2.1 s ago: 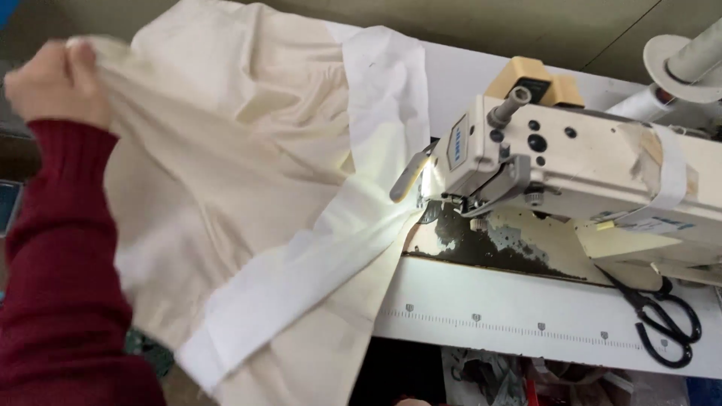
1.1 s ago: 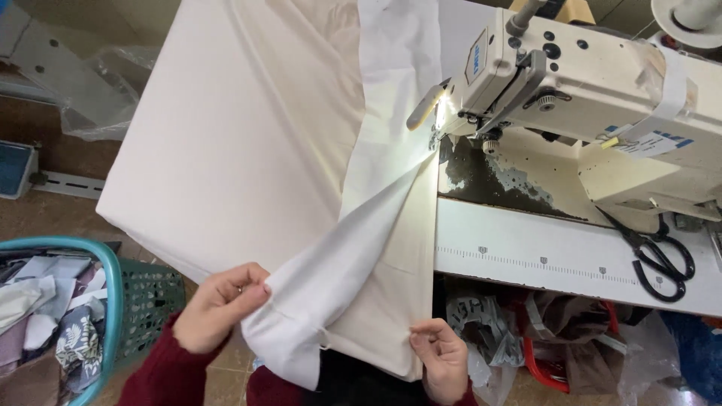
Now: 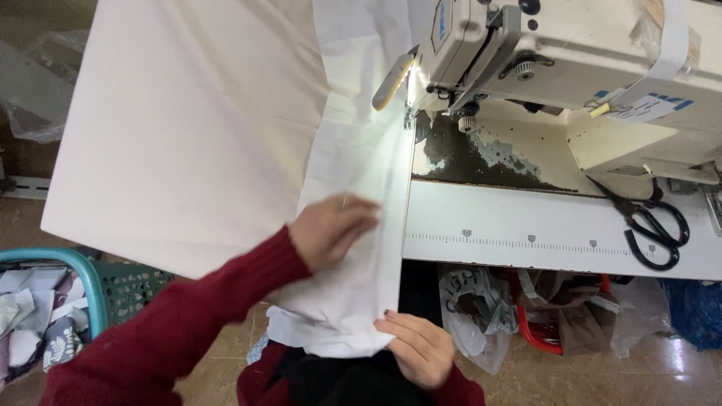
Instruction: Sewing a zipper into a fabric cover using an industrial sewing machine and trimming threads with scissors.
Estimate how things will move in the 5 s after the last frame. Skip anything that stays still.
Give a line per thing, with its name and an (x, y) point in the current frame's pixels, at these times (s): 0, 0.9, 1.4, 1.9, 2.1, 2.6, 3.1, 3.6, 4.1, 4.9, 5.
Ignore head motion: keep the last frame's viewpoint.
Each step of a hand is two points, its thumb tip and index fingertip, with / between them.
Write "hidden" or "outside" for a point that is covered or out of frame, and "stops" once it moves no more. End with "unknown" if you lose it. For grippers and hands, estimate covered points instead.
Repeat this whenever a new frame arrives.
cream fabric cover with white strip: (259, 152) (269, 80) (260, 72) (230, 68) (277, 110) (253, 118) (253, 112) (259, 115) (260, 112) (240, 109) (236, 108)
left hand: (365, 224)/(374, 218) (412, 45)/(406, 47) outside outside (251, 49)/outside (24, 15)/(25, 29) (351, 233)/(329, 227) (355, 187)/(333, 182) (356, 177)/(334, 153) (310, 186)/(299, 159) (310, 185)/(300, 161)
right hand: (386, 339)/(384, 334) (400, 261)/(390, 258) (415, 194)/(403, 191) (417, 163)/(407, 159) (414, 160)/(407, 160) (386, 231)/(378, 236) (398, 274)/(384, 275) (403, 171)/(411, 153) (410, 167)/(412, 152) (374, 183)/(379, 164) (375, 182)/(380, 165)

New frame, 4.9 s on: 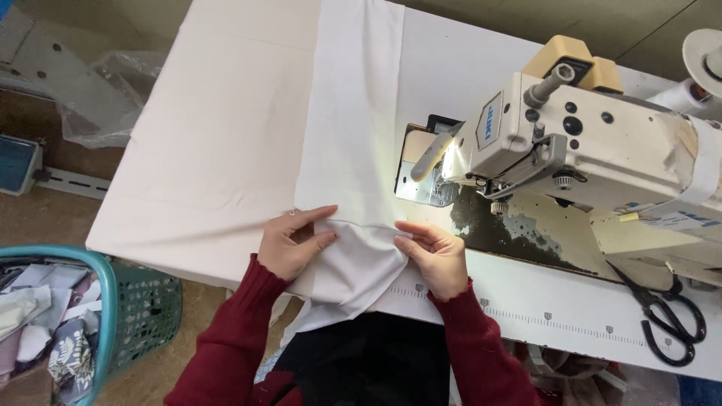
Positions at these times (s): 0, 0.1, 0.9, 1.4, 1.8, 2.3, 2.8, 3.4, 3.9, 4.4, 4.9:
cream fabric cover with white strip: (282, 158) (279, 157) (279, 157) (275, 159) (271, 135) (271, 150) (275, 142) (283, 146) (286, 146) (292, 146) (296, 137)
left hand: (335, 237)/(329, 210) (335, 235)/(329, 211) (328, 220)/(329, 213) (295, 216)/(295, 224) (307, 194)/(305, 198) (414, 166)/(410, 158) (418, 167)/(422, 163) (427, 165)/(422, 163) (434, 166)/(433, 166) (412, 240)/(382, 232) (437, 279)/(441, 260)
right hand: (395, 240)/(402, 221) (397, 239)/(403, 222) (401, 236)/(407, 228) (382, 240)/(390, 240) (366, 249)/(376, 249) (415, 240)/(418, 236) (422, 240)/(419, 236) (428, 254)/(424, 248) (429, 260)/(428, 257) (430, 270)/(429, 263) (433, 277)/(429, 268)

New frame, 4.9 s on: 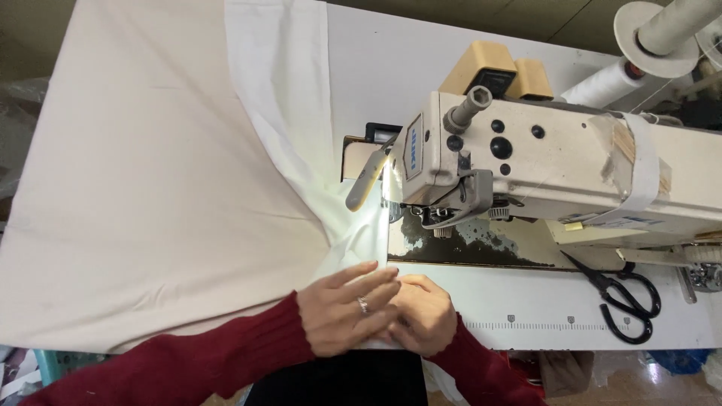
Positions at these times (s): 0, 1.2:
cream fabric cover with white strip: (203, 180) (228, 170)
left hand: (384, 320)/(388, 293) (378, 251)/(370, 246)
right hand: (382, 315)/(378, 302) (388, 271)/(389, 269)

